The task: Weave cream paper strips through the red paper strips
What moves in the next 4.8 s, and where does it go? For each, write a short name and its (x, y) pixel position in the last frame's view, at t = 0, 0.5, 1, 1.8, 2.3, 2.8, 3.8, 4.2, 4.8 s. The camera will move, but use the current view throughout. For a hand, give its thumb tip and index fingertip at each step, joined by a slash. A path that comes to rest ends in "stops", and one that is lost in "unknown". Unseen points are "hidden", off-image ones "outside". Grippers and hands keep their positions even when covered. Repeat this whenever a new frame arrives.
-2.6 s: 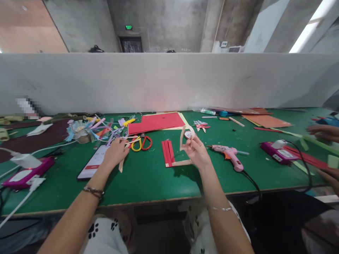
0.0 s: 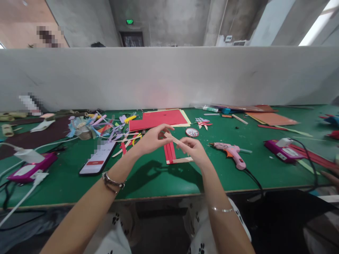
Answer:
long cream paper strip: (175, 140) (173, 139) (174, 140) (173, 137) (177, 141) (184, 144) (171, 161) (187, 152) (178, 166)
red paper strips joined to a cream base strip: (170, 152) (170, 152) (170, 152) (170, 152) (170, 152) (170, 152) (168, 148) (167, 150) (165, 146)
left hand: (173, 139)/(174, 132) (167, 135)/(167, 134) (167, 136)/(165, 140) (157, 132)/(160, 127) (172, 140)/(175, 136) (162, 140)/(163, 138) (164, 143)/(164, 141) (163, 141)/(161, 142) (163, 151)/(163, 152)
right hand: (177, 144)/(177, 148) (179, 142)/(180, 148) (181, 142)/(182, 147) (188, 140)/(189, 145) (183, 143)/(181, 146) (188, 146)/(189, 152) (176, 158)/(174, 165) (189, 151)/(188, 158) (179, 160)/(174, 167)

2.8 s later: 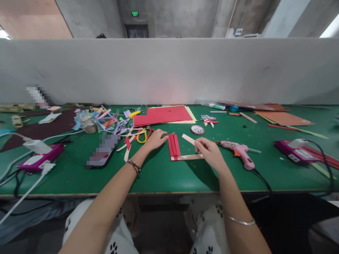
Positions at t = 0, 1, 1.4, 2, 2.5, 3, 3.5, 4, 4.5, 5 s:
long cream paper strip: (191, 140) (177, 158) (193, 149) (184, 163) (177, 169) stops
left hand: (167, 136)/(167, 134) (169, 139)/(169, 138) (169, 138)/(166, 139) (168, 147)/(169, 148) (165, 150)/(167, 152) (166, 150)/(168, 153) (166, 148)/(168, 152) (171, 146)/(170, 136) (171, 146)/(171, 138) (168, 139)/(170, 135)
right hand: (194, 143)/(196, 150) (181, 155)/(179, 162) (196, 148)/(194, 155) (185, 157)/(179, 164) (180, 164)/(175, 169) (179, 165)/(174, 168) (179, 164)/(176, 171) stops

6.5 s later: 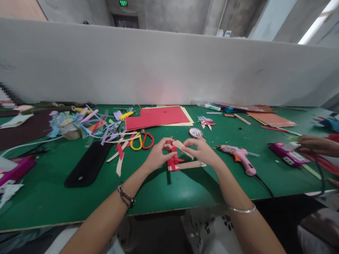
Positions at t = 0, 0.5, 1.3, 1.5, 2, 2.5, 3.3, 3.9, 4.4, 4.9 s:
left hand: (176, 153)/(174, 143) (176, 153)/(174, 144) (176, 153)/(175, 144) (176, 153)/(175, 144) (175, 152)/(175, 142) (175, 152)/(175, 141) (174, 151)/(174, 141) (174, 150)/(175, 141) (173, 147)/(174, 144) (172, 146)/(173, 145)
right hand: (181, 147)/(182, 152) (182, 146)/(180, 150) (185, 145)/(183, 150) (185, 145)/(183, 150) (184, 147)/(182, 152) (186, 147)/(186, 151) (186, 148)/(186, 151) (183, 146)/(182, 149) (180, 145)/(179, 149) (178, 142)/(175, 145)

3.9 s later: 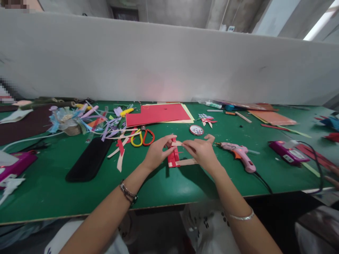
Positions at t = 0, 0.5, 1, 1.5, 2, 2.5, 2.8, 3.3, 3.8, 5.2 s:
long cream paper strip: (179, 143) (177, 142) (179, 141) (181, 140) (180, 141) (179, 146) (182, 150) (181, 149) (180, 147) (178, 148)
left hand: (174, 147)/(176, 138) (173, 144)/(175, 140) (173, 143)/(174, 142) (172, 143)/(173, 141) (171, 142)/(172, 142) (169, 147)/(172, 145) (169, 149)/(169, 151) (168, 148)/(167, 151) (166, 147)/(167, 151) (166, 151)/(170, 150)
right hand: (184, 143)/(183, 146) (181, 142)/(180, 146) (179, 139)/(176, 142) (176, 138)/(173, 141) (176, 140)/(173, 143) (173, 140)/(173, 142) (171, 138)/(171, 140) (169, 135)/(169, 138) (175, 134)/(171, 137) (182, 148)/(184, 151)

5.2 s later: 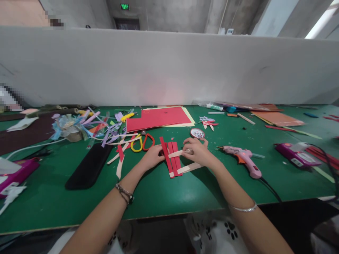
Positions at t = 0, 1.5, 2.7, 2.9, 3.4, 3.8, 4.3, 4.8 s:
long cream paper strip: (178, 153) (176, 155) (173, 155) (172, 155) (171, 155) (170, 155) (173, 156) (173, 157)
left hand: (167, 156)/(170, 155) (169, 156)/(170, 157) (164, 147)/(166, 148) (160, 146)/(163, 137) (166, 161)/(169, 154) (170, 157)/(171, 157) stops
right hand: (183, 153)/(184, 156) (179, 151)/(178, 158) (175, 153)/(172, 158) (174, 154)/(172, 158) (173, 154)/(173, 159) (174, 154)/(172, 159) (179, 152)/(174, 159) (185, 153)/(178, 151)

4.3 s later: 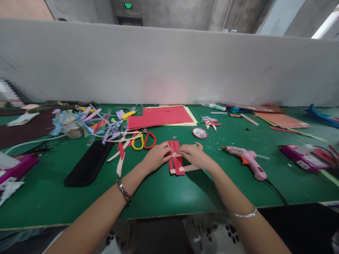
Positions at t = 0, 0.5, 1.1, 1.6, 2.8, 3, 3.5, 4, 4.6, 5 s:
long cream paper strip: (175, 155) (175, 156) (177, 152) (168, 163) (182, 150) (182, 150) (179, 148) (180, 148) (177, 141) (172, 138)
left hand: (173, 156)/(173, 157) (171, 157)/(172, 159) (173, 156)/(173, 157) (171, 157)/(174, 158) (174, 154)/(176, 156) (174, 154)/(175, 157) (174, 154)/(174, 158) (173, 155)/(174, 158) (172, 152)/(172, 155) (172, 148)/(172, 151)
right hand: (182, 152)/(176, 158) (188, 152)/(180, 151) (189, 150)/(185, 152) (178, 147)/(172, 150) (181, 142)/(176, 143) (175, 145)/(172, 143) (174, 150)/(170, 144) (173, 144)/(173, 143) (176, 140)/(175, 140) (181, 137)/(182, 137)

